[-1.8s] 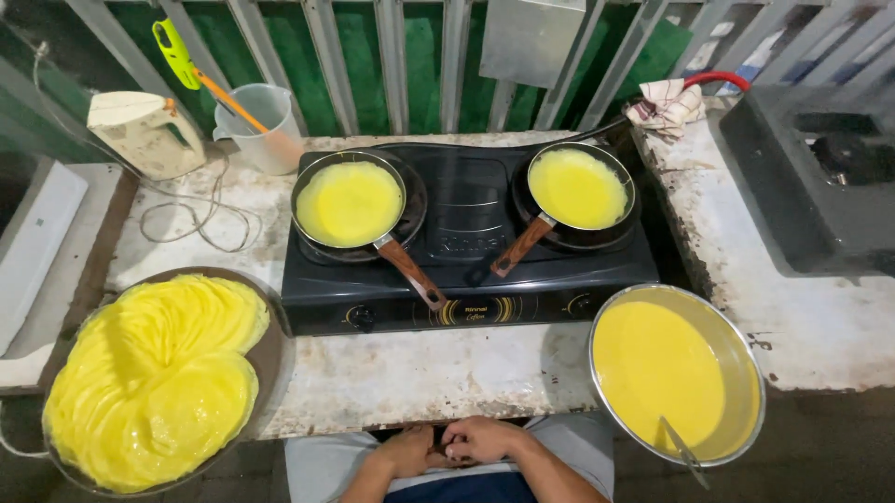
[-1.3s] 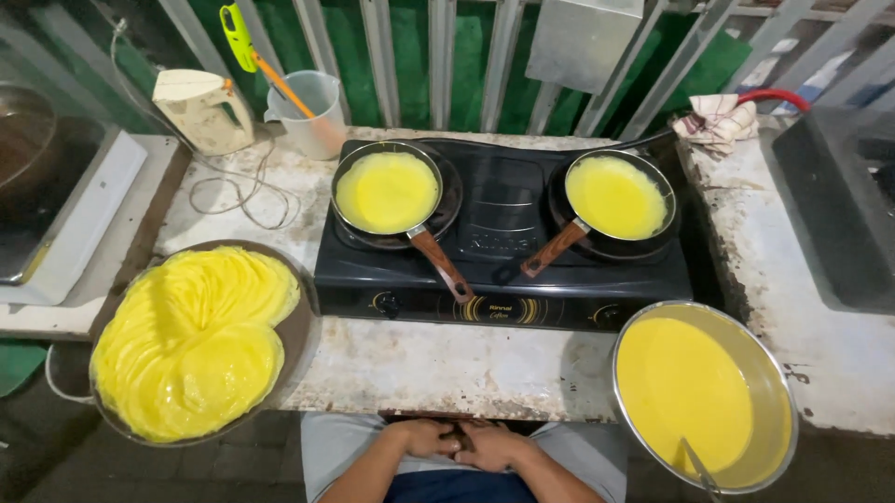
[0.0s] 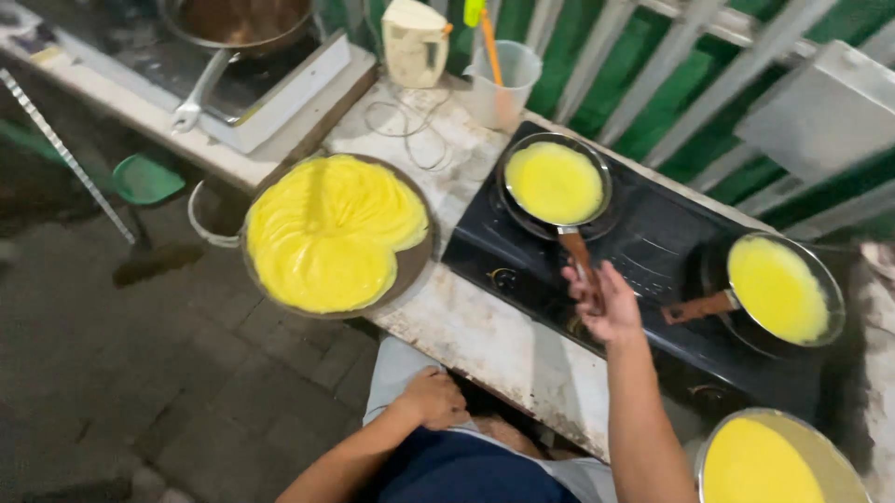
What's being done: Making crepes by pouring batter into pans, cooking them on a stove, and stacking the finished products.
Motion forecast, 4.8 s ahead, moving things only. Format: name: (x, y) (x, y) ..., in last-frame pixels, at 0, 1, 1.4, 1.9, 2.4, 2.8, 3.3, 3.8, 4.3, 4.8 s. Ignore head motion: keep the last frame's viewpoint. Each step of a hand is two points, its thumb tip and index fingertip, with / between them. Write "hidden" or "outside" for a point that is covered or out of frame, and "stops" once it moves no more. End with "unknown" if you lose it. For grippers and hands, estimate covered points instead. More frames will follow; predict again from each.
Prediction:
small frying pan with wooden handle: (557, 182) (370, 255) (365, 258) (363, 257) (364, 248) (368, 246) (371, 244) (386, 233) (395, 228) (432, 212)
thin yellow cooked crepe: (554, 183) (375, 263) (373, 267) (363, 270) (361, 269) (365, 268) (367, 267) (369, 268) (370, 272) (355, 272)
left hand: (469, 414)/(459, 411) (307, 292)/(307, 291) (323, 284)/(321, 288) (309, 289)/(313, 294) (321, 296)/(315, 289) (355, 307)/(349, 306) (352, 307)/(351, 312) (348, 314)/(348, 320) (346, 312)/(343, 320) (439, 374)/(443, 347)
right hand: (602, 263)/(574, 262) (430, 338)/(422, 337) (426, 345)/(418, 340) (421, 343)/(416, 339) (421, 336)/(420, 330) (423, 335)/(420, 331) (424, 334)/(423, 328) (438, 321)/(441, 314) (439, 323)/(453, 306) (474, 367)/(468, 335)

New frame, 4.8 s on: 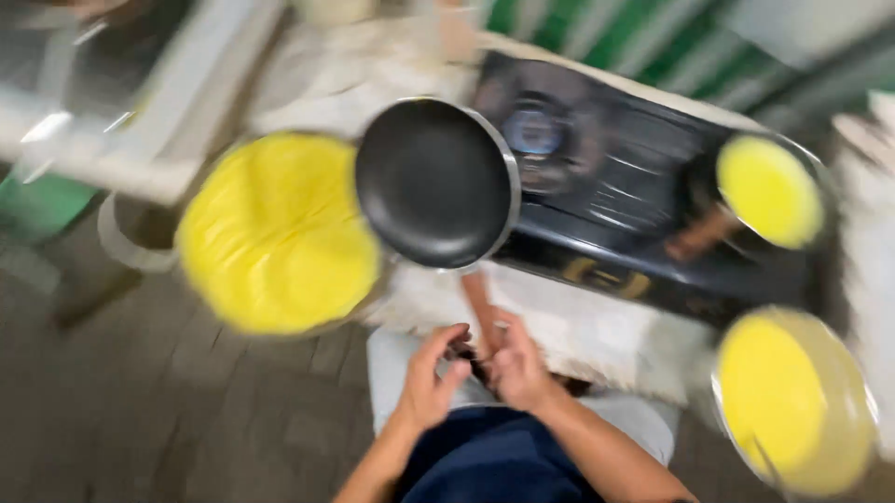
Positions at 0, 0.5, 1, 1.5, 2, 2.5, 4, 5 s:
small frying pan with wooden handle: (436, 183) (585, 204) (697, 277) (707, 306) (750, 365) (789, 411) (777, 400) (755, 406)
metal ladle: (766, 461) (766, 461) (806, 470) (873, 473) outside outside outside outside
left hand: (467, 363)/(464, 330) (537, 332)/(541, 343) (629, 366)/(611, 388) (641, 380)/(625, 402) (680, 412)/(674, 423) (711, 435)/(694, 449) (659, 388)/(675, 384) (645, 423)/(666, 402)
right hand: (506, 354)/(490, 312) (823, 488)/(872, 495) (832, 490)/(813, 477) outside outside outside outside outside

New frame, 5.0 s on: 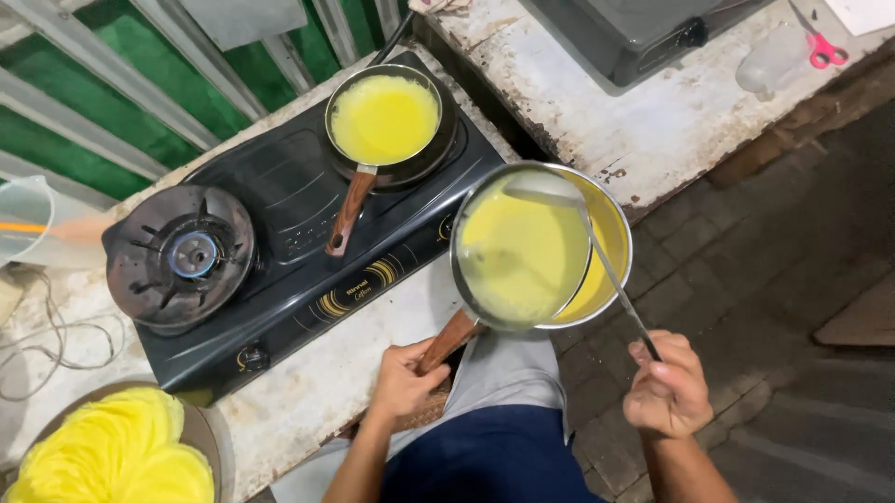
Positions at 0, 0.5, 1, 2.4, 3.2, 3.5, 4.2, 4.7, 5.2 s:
small frying pan with wooden handle: (522, 247) (498, 203) (485, 234) (176, 249) stops
metal ladle: (604, 260) (566, 256) (556, 254) (578, 292) (587, 304) stops
left hand: (449, 369)/(449, 335) (391, 324)/(386, 295) (389, 353)/(394, 326) (127, 377)/(130, 364) (385, 403)/(388, 411) (320, 387)/(332, 372) (337, 385)/(345, 369) stops
right hand: (647, 397)/(653, 368) (617, 361)/(610, 347) (620, 348)/(615, 337) (590, 296)/(596, 280) (377, 368)/(377, 376) (385, 363)/(381, 364) stops

